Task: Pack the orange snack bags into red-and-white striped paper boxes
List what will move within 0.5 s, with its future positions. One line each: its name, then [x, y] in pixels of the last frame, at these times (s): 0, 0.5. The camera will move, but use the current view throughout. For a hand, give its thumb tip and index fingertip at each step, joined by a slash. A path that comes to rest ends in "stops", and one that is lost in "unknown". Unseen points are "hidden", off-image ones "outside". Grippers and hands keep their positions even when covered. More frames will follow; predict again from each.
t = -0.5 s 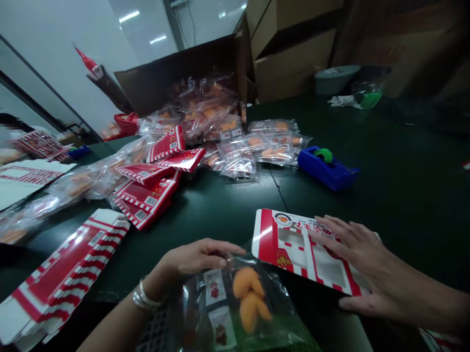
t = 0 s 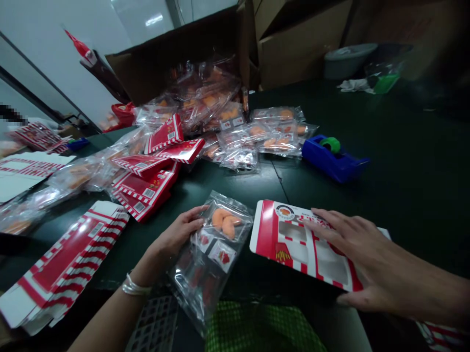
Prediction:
red-and-white striped paper box: [316, 246] [296, 254]
clear bag of orange snacks: [211, 256] [215, 277]
left hand: [210, 223]/[212, 210] [231, 244]/[249, 234]
right hand: [337, 290]/[307, 220] [322, 275]/[283, 228]

